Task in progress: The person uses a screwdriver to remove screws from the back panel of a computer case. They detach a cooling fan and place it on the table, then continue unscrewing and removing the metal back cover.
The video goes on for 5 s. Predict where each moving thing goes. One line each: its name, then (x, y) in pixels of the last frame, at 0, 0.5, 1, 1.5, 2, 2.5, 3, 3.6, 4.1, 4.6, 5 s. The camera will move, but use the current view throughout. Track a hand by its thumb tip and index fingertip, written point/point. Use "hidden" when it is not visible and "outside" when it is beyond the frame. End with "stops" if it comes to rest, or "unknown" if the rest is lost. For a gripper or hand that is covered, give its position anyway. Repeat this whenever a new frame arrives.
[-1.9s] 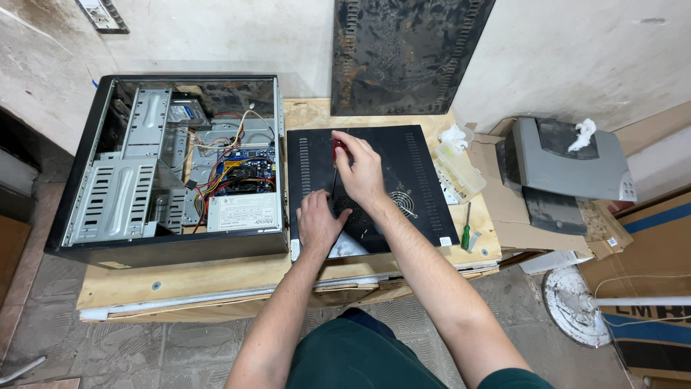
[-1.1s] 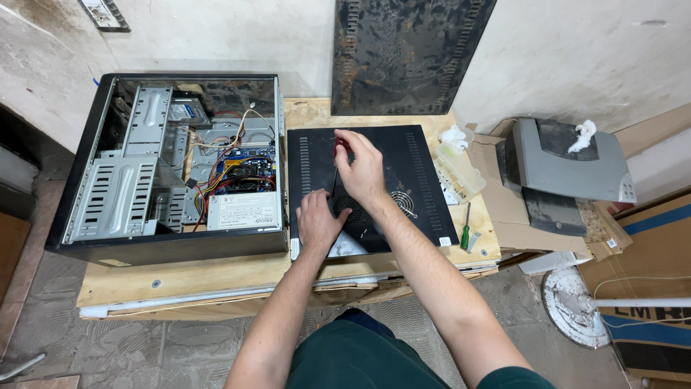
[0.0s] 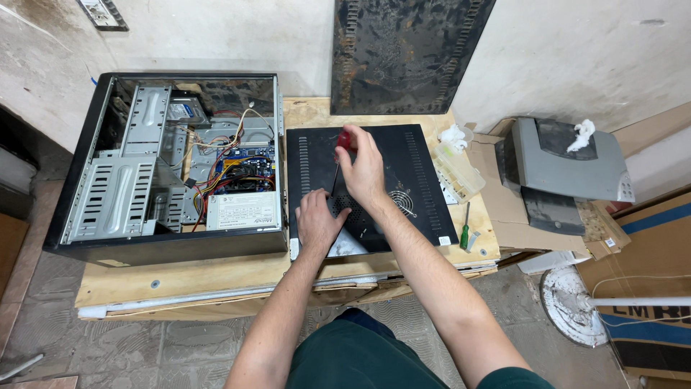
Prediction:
red-handled screwdriver: (340, 157) (350, 161) (363, 155) (349, 160) (338, 160) (338, 163) (346, 163) hidden hidden hidden hidden
right hand: (339, 147)/(344, 126) (346, 145)/(351, 125) (360, 138)/(369, 127) (341, 145)/(352, 135) (340, 151)/(338, 121) (341, 156)/(337, 137) (339, 151)/(347, 134) (339, 191)/(337, 189) (336, 197)/(332, 195) (336, 200)/(334, 195) (333, 199)/(338, 195)

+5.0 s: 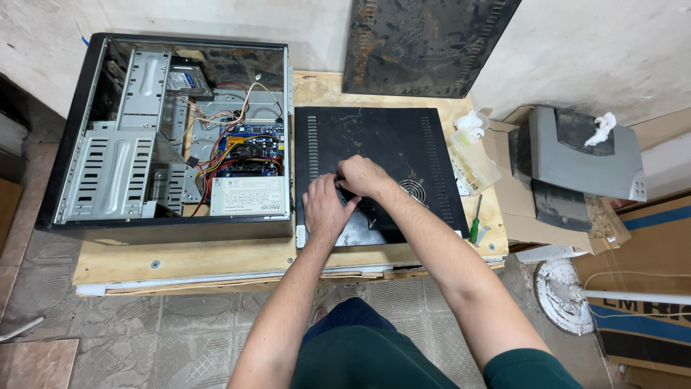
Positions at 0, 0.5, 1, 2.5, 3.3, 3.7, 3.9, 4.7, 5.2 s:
left hand: (357, 200)/(334, 177) (356, 198)/(334, 177) (359, 198)/(334, 178) (343, 188)/(347, 181) (338, 188)/(345, 183) (343, 196)/(345, 190) (345, 211)/(343, 194) (340, 216)/(340, 201) (341, 216)/(342, 200)
right hand: (340, 184)/(346, 180) (341, 184)/(339, 177) (340, 185)/(338, 176) (386, 201)/(383, 193) (352, 207)/(351, 204) (379, 217)/(376, 214) (383, 215)/(379, 211) (360, 165)/(360, 157) (348, 167)/(350, 159)

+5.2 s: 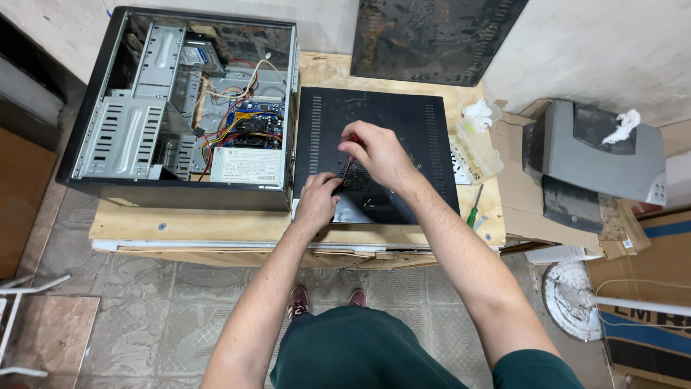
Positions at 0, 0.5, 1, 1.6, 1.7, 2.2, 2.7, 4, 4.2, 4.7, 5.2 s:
right hand: (339, 144)/(342, 137) (340, 143)/(362, 147) (336, 152)/(356, 144) (338, 151)/(352, 133) (345, 147)/(349, 136) (338, 146)/(338, 133) (350, 145)/(347, 130) (345, 147)/(348, 140) (357, 144)/(353, 131) (346, 149)/(348, 136) (356, 148)/(358, 135)

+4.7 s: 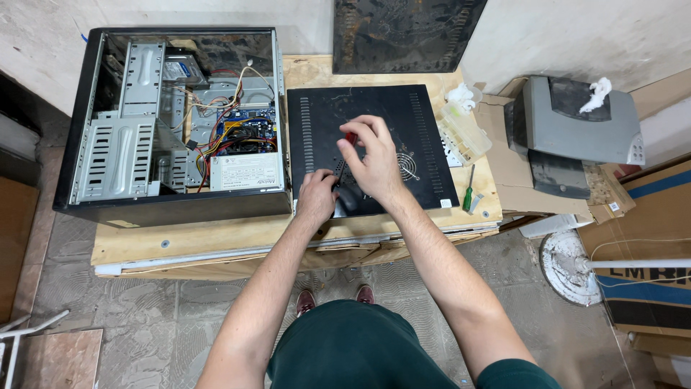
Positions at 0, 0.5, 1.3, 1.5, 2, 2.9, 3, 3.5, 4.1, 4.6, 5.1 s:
red-handled screwdriver: (347, 156) (353, 153) (395, 196) (405, 211) (382, 188) (344, 152) (337, 149) (345, 151) (351, 156) (352, 159) (348, 153)
left hand: (338, 194)/(336, 181) (339, 194)/(337, 183) (344, 186)/(337, 183) (348, 186)/(339, 184) (346, 195)/(344, 194) (336, 174)/(331, 188) (333, 171)/(329, 187) (337, 174)/(331, 187) (339, 178)/(333, 190) (341, 181)/(334, 186) (341, 176)/(334, 184)
right hand: (341, 140)/(342, 127) (351, 138)/(351, 126) (386, 144)/(379, 136) (384, 154)/(378, 146) (366, 186)/(364, 183) (372, 146)/(368, 137) (365, 169)/(356, 162) (372, 200)/(363, 191) (369, 200)/(372, 200) (379, 197)/(377, 196) (382, 198)/(378, 198)

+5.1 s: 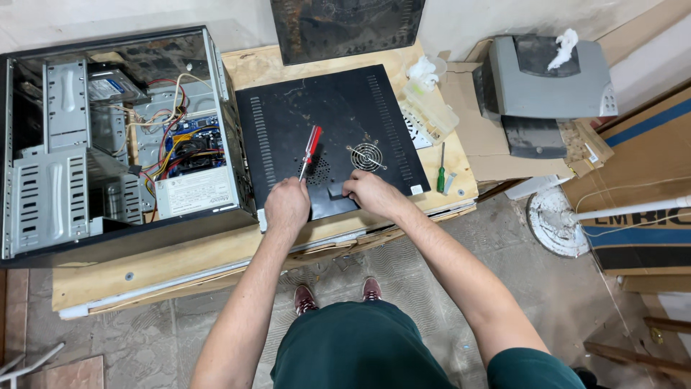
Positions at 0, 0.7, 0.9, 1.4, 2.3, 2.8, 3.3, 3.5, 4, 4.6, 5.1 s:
red-handled screwdriver: (309, 153) (295, 159) (293, 158) (291, 158) (293, 159) (293, 160) (293, 160) (293, 160) (294, 161) (284, 159) (276, 157)
small grey metal strip: (448, 184) (448, 184) (448, 184) (448, 184) (453, 188) (427, 157) (422, 158) (423, 158) (419, 159) (424, 155) (424, 155)
left hand: (304, 180)/(300, 187) (296, 185)/(285, 183) (295, 184)/(284, 182) (295, 186)/(282, 183) (296, 185)/(284, 183) (296, 186)/(284, 184) (296, 187)/(284, 184) (296, 187)/(284, 185) (296, 187)/(283, 185) (292, 185)/(285, 185) (287, 182)/(291, 197)
right hand: (350, 196)/(346, 196) (358, 196)/(358, 194) (397, 172)/(395, 168) (422, 163)/(421, 162) (453, 179)/(450, 178) (434, 152)/(433, 147) (430, 154)/(434, 152) (432, 158)/(435, 157) (428, 157)/(434, 159) (364, 163)/(364, 159) (334, 189)/(331, 181)

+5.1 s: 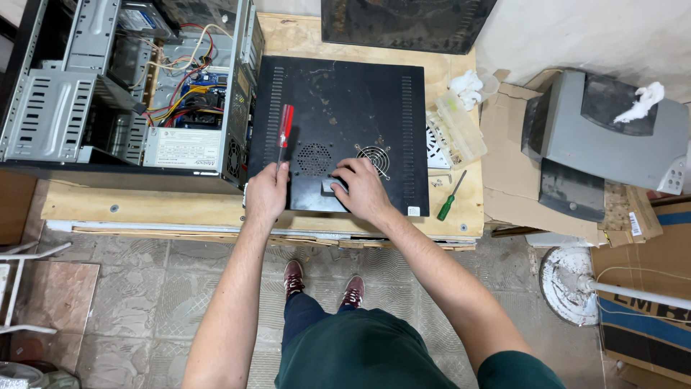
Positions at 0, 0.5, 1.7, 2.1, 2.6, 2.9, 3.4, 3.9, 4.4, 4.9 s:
red-handled screwdriver: (284, 136) (308, 152) (341, 161) (347, 138) (347, 110) (352, 86) (351, 83) (349, 124) (345, 165) (341, 183)
black case side panel with fan grille: (339, 133) (339, 133) (341, 138) (345, 119) (349, 109) (355, 97) (356, 94) (354, 112) (341, 135) (340, 140)
black cooling fan: hidden hidden hidden (293, 176) (293, 176) (293, 176) (295, 175) (340, 215) (443, 153) (501, 41)
left hand: (287, 164)/(289, 180) (298, 173)/(295, 171) (300, 192)/(317, 169) (299, 153)/(319, 134) (296, 130)/(316, 110) (293, 110)/(313, 94) (288, 105)/(311, 91) (302, 140)/(314, 131) (301, 182)/(320, 169) (304, 198)/(320, 184)
right hand: (334, 185)/(333, 176) (326, 182)/(335, 153) (324, 203)/(321, 165) (337, 171)/(336, 157) (329, 198)/(329, 199) (327, 193)/(326, 195) (340, 173)/(333, 179) (411, 209)/(405, 218) (494, 161)/(485, 166) (505, 73)/(499, 75)

